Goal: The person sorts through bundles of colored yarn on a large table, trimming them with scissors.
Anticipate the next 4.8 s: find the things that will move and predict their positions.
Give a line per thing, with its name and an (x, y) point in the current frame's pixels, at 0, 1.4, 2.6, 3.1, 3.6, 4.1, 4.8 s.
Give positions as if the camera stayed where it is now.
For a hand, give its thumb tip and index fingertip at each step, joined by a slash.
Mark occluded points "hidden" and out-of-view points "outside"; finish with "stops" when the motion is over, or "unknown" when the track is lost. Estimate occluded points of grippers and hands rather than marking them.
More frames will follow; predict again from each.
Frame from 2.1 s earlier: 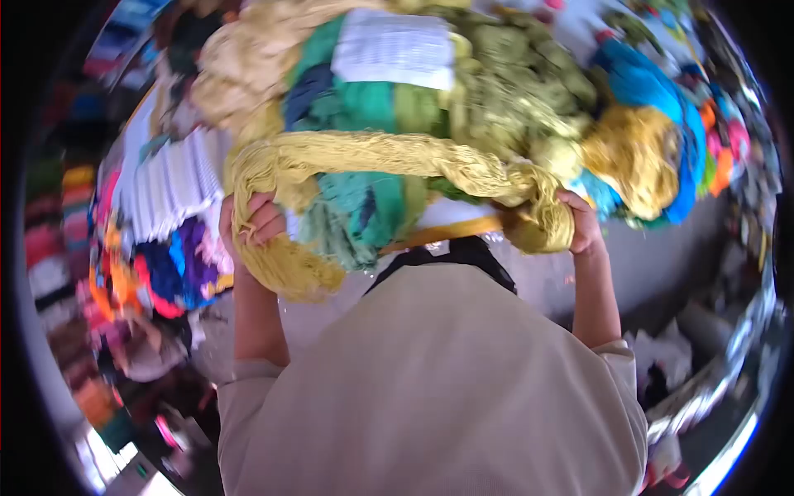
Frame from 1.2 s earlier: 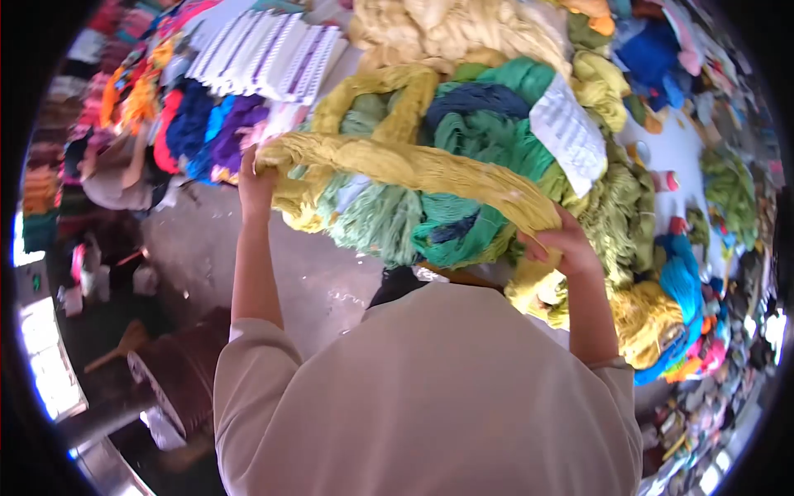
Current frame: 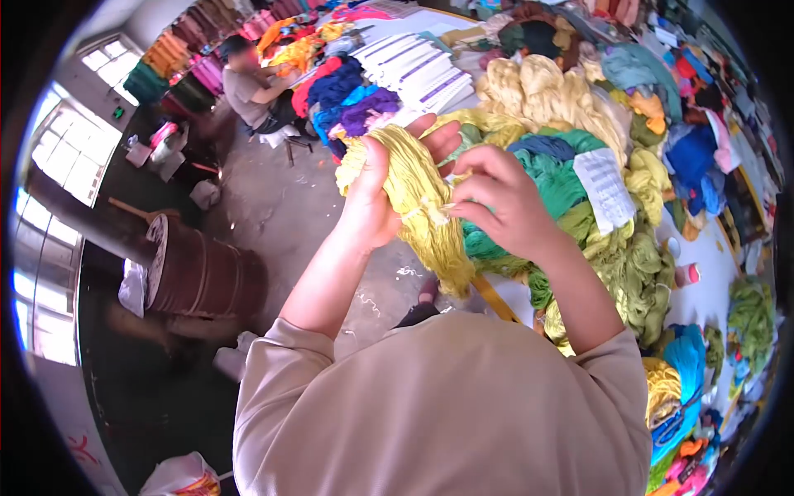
long yellow yarn skein: (416, 198) (185, 207) (205, 230) (296, 234) (466, 164) (502, 138) (502, 138)
left hand: (360, 132)/(432, 117) (116, 209)/(120, 230) (144, 197)/(162, 174) (223, 188)/(246, 163) (365, 174)/(378, 175) (447, 156)/(455, 169) (594, 162)/(590, 158)
right hand: (462, 207)/(470, 196) (297, 259)/(290, 251) (415, 243)/(416, 229) (365, 294)/(348, 269) (521, 99)/(517, 104) (506, 162)/(520, 146) (598, 317)/(611, 305)

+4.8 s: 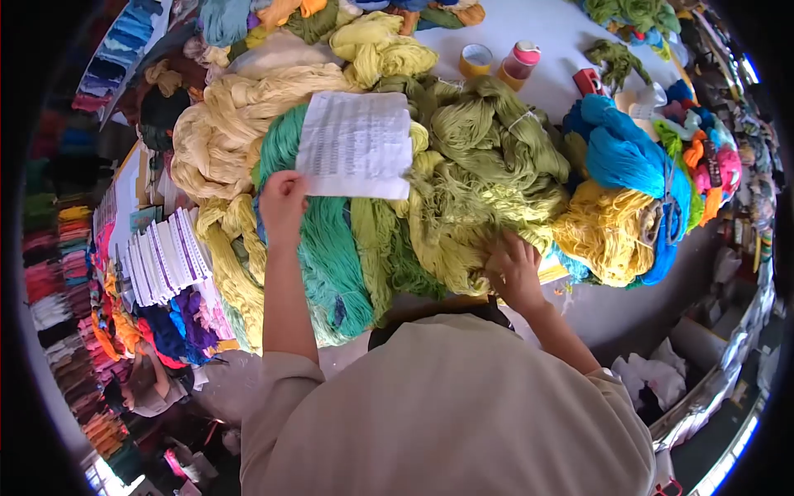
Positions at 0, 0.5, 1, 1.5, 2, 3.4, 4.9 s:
printed paper sheet: (355, 145) (326, 184) stops
thick yellow-green yarn bundle: (380, 50) (380, 50) (361, 47) (407, 13) (474, 191) (306, 447) (255, 463)
left hand: (301, 180)/(295, 180) (313, 268)/(297, 260) (322, 292)/(314, 285) (327, 291)/(317, 282) (332, 291)/(324, 280) outside/(243, 494) (275, 455)/(270, 453)
right hand: (494, 271)/(492, 249) (457, 118)/(458, 81) (382, 62)/(370, 26) (446, 17)/outside (512, 218)/(526, 185) (353, 431)/(311, 411) outside

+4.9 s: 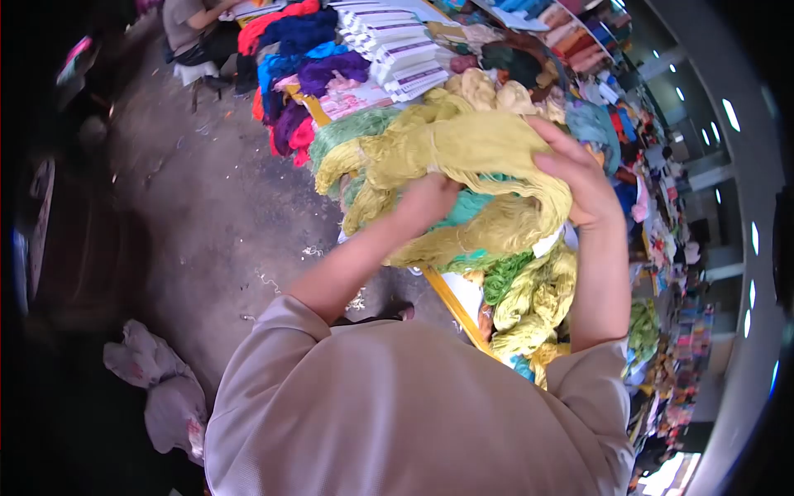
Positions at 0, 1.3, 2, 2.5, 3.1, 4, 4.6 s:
thick yellow-green yarn bundle: (478, 161) (577, 322) (576, 294) (552, 278) (571, 291) (549, 288) (543, 273)
large metal scissors: hidden (596, 379) (579, 358) (522, 315) (559, 302) (599, 305) (531, 301)
left hand: (451, 184)/(458, 179) (602, 306)/(593, 266) (578, 241)/(597, 254) (537, 222)/(581, 235) (575, 260)/(585, 246) (544, 318)/(558, 244) (539, 225)/(574, 219)
right hand: (543, 157)/(521, 124) (599, 387)/(605, 389) (608, 365)/(602, 356) (544, 346)/(546, 329) (590, 335)/(570, 315) (587, 333)/(606, 296) (568, 334)/(546, 309)

